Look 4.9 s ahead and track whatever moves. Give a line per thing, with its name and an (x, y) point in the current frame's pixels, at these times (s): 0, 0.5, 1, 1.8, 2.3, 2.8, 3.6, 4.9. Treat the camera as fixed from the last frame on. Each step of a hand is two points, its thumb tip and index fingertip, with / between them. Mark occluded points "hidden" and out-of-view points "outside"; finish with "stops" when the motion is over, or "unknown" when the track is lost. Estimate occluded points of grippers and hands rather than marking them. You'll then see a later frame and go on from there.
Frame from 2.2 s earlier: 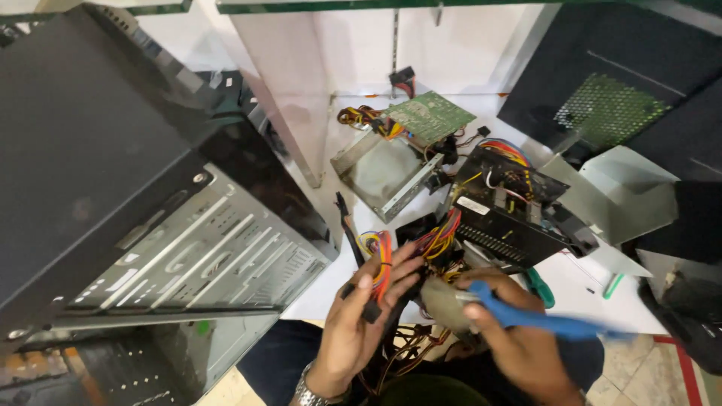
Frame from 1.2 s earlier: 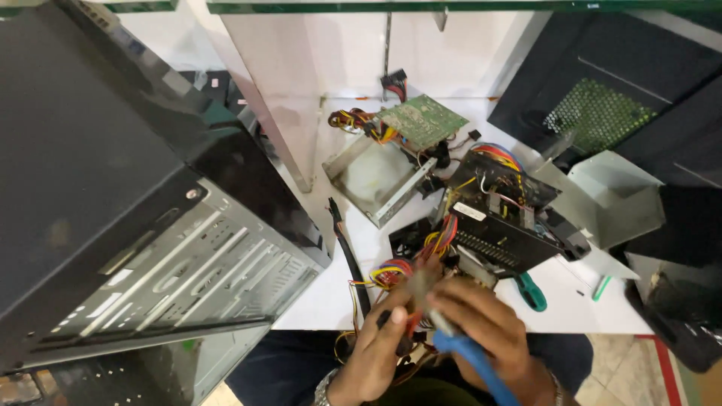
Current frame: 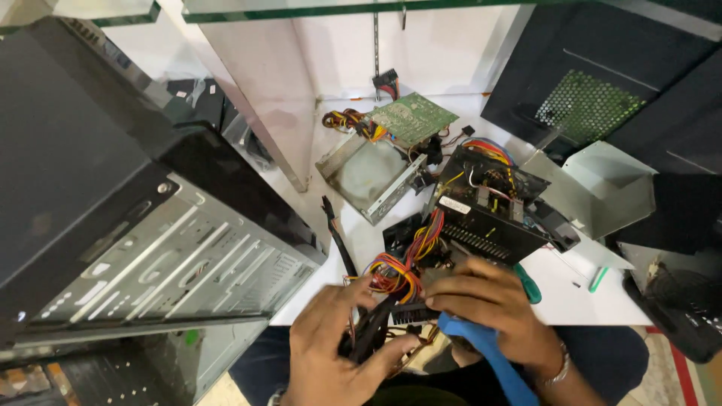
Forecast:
blue-handled paintbrush: (476, 336) (475, 340) (432, 316) (448, 297) (459, 298) (495, 298) (525, 302) (466, 250)
multicolored power cable bundle: (393, 276) (391, 284) (366, 294) (373, 261) (391, 260) (389, 270) (405, 269) (407, 252)
left hand: (417, 344)/(381, 285) (377, 307)/(372, 281) (339, 305)/(358, 268) (347, 273)/(375, 244) (367, 288)/(378, 242) (364, 305)/(371, 255) (422, 296)/(393, 268) (401, 269)/(394, 253)
right hand: (448, 342)/(429, 307) (448, 354)/(428, 304) (391, 306)/(389, 285) (398, 271)/(402, 256) (414, 281)/(416, 266) (449, 282)/(448, 264) (475, 280)/(479, 262) (446, 245)/(436, 230)

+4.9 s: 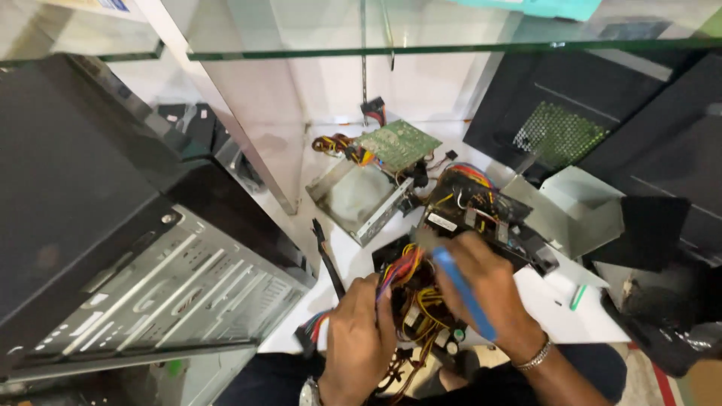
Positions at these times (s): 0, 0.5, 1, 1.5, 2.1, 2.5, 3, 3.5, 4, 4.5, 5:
blue-handled paintbrush: (451, 273) (494, 297) (500, 293) (454, 301) (449, 238) (441, 260) (455, 321) (468, 287) (496, 261) (498, 275) (520, 289)
black power supply casing: (476, 217) (476, 217) (476, 217) (476, 217) (476, 217) (476, 217) (476, 217) (476, 217) (476, 217) (469, 232) (428, 233)
multicolored power cable bundle: (395, 275) (398, 257) (402, 264) (405, 256) (412, 264) (402, 272) (403, 260) (398, 255) (389, 251) (404, 273) (389, 308)
red-bladed cooling fan: (535, 250) (535, 250) (535, 250) (535, 250) (535, 250) (535, 250) (535, 250) (535, 250) (535, 250) (512, 210) (491, 173)
left hand: (390, 292)/(382, 277) (379, 267)/(378, 254) (415, 295)/(390, 246) (388, 278)/(408, 272) (396, 290)/(408, 268) (402, 289)/(405, 279) (385, 275)/(386, 289) (386, 262)/(376, 278) (377, 269)/(373, 243) (447, 309)/(402, 213) (413, 259)/(399, 271)
right hand: (432, 269)/(422, 254) (457, 278)/(459, 258) (461, 268)/(465, 251) (428, 288)/(426, 264) (426, 249)/(429, 249) (417, 264)/(428, 264) (424, 298)/(426, 286) (453, 251)/(459, 247) (467, 227)/(479, 225) (458, 240)/(472, 231) (466, 252)/(479, 237)

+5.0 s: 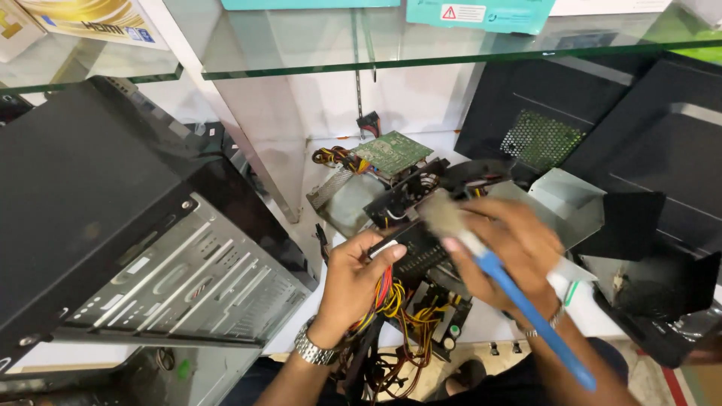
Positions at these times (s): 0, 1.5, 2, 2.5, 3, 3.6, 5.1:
blue-handled paintbrush: (492, 266) (496, 316) (587, 255) (559, 255) (491, 248) (518, 274) (508, 310)
black power supply casing: (415, 228) (427, 234) (405, 227) (418, 244) (413, 248) (417, 250) (418, 232)
multicolored power cable bundle: (381, 298) (384, 303) (381, 307) (379, 321) hidden hidden (343, 309)
red-bladed cooling fan: (476, 176) (459, 174) (453, 180) (475, 227) (425, 223) (429, 254) (437, 264)
bright green circuit board: hidden hidden (407, 223) (414, 247) (402, 257) (392, 253) (403, 215)
left hand: (402, 251)/(390, 263) (385, 257)/(373, 280) (383, 274)/(377, 287) (395, 286)/(383, 296) (420, 296)/(398, 260) (426, 292)/(385, 259) (452, 279)/(360, 195)
right hand: (444, 237)/(455, 223) (459, 302)/(458, 274) (538, 232)/(536, 213) (502, 240)/(504, 213) (437, 247)/(434, 243) (466, 266)/(472, 282) (475, 279)/(470, 261)

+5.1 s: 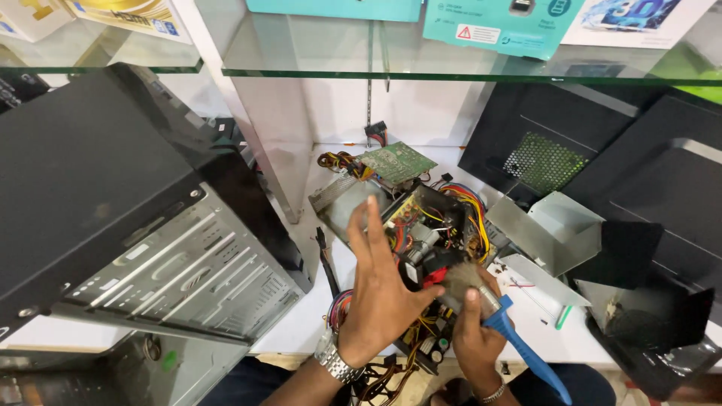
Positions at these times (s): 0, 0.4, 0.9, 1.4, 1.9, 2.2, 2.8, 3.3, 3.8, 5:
blue-handled paintbrush: (503, 325) (495, 323) (499, 329) (474, 239) (548, 267) (427, 300) (464, 265) (520, 221) (499, 219) (439, 252)
black power supply casing: (420, 239) (417, 240) (426, 245) (434, 261) (385, 230) (368, 235) (381, 238) (423, 182) (419, 203) (408, 220)
multicolored power cable bundle: (341, 309) (341, 309) (341, 309) (341, 309) (347, 286) (350, 273) (357, 248) (395, 195) (395, 220) (390, 288)
red-bladed cooling fan: (435, 274) (430, 272) (423, 267) (416, 261) (407, 254) (393, 251) (411, 253) (452, 200) (443, 216) (438, 230)
bright green circuit board: (406, 221) (403, 221) (393, 218) (382, 214) (371, 211) (352, 217) (362, 222) (394, 166) (389, 192) (378, 257)
left hand: (450, 288)/(367, 198) (433, 271)/(376, 210) (430, 270)/(401, 206) (422, 279)/(418, 214) (401, 254)/(346, 203) (382, 252)/(325, 219) (405, 268)/(327, 227) (448, 223)/(362, 168) (388, 201)/(385, 193) (369, 217)/(394, 215)
right hand: (472, 292)/(468, 273) (463, 293)/(465, 270) (465, 303)/(468, 297) (454, 227)/(466, 232) (495, 265)/(490, 251) (426, 293)/(422, 279) (419, 255)/(423, 258) (461, 199)/(471, 201) (458, 201)/(462, 207) (410, 279)/(434, 244)

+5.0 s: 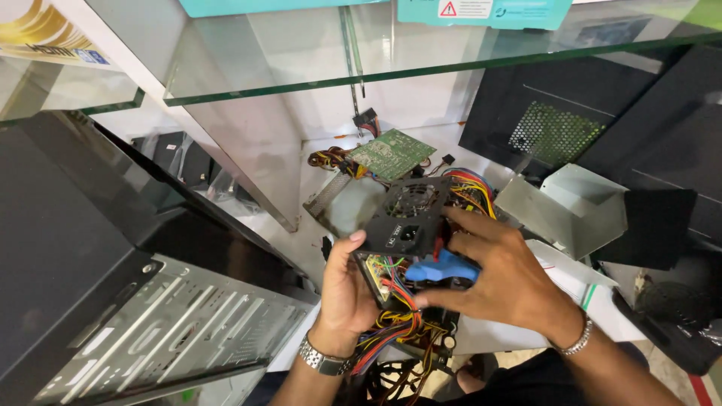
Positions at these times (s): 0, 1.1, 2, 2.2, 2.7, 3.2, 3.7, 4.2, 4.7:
blue-handled paintbrush: (444, 268) (495, 246) (481, 287) (480, 283) (439, 270) (424, 262) (430, 271) (435, 313) (455, 308)
black power supply casing: (406, 230) (404, 232) (410, 223) (410, 225) (405, 216) (402, 212) (392, 213) (381, 233) (400, 243)
multicolored power cable bundle: (393, 325) (396, 319) (402, 315) (399, 315) (398, 312) (405, 306) (390, 314) (379, 317) (385, 329)
red-bladed cooling fan: (440, 244) (482, 212) hidden hidden hidden hidden hidden hidden hidden
bright green circuit board: (379, 275) (382, 275) (397, 275) (395, 281) hidden hidden hidden (453, 223) (469, 222)
left hand: (363, 235)/(391, 226) (358, 238)/(386, 226) (381, 246)/(378, 209) (380, 250)/(365, 208) (375, 244)/(365, 205) (374, 235)/(373, 201) (359, 237)/(365, 206) (353, 273)/(347, 211) (380, 289)/(362, 213)
right hand: (416, 302)/(437, 260) (479, 262)/(489, 231) (439, 289)/(469, 261) (434, 282)/(467, 256) (438, 250)/(446, 254) (428, 255)/(419, 246) (438, 252)/(438, 253) (431, 272)/(447, 287) (455, 272)/(467, 287)

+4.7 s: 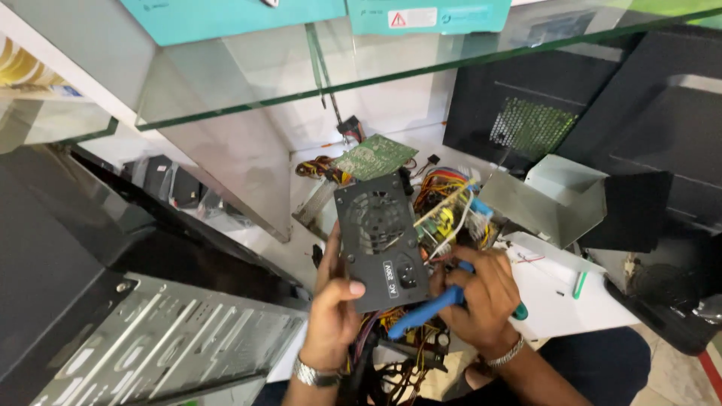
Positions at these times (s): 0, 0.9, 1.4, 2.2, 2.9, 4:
blue-handled paintbrush: (438, 303) (452, 306) (547, 286) (377, 288) (386, 272) (404, 279)
black power supply casing: (381, 244) (389, 284) (385, 304) (369, 307) (381, 302) (388, 308)
bright green circuit board: (447, 219) (438, 244) (434, 252) (431, 242) (428, 235) (432, 240)
left hand: (362, 289)/(345, 217) (392, 327)/(337, 237) (384, 340)/(333, 268) (387, 342)/(326, 267) (389, 344)/(327, 270) (390, 357)/(335, 277)
right hand: (436, 268)/(449, 282) (458, 283)/(450, 285) (517, 291)/(498, 278) (384, 299)/(376, 287) (391, 283)/(376, 270) (417, 292)/(404, 279)

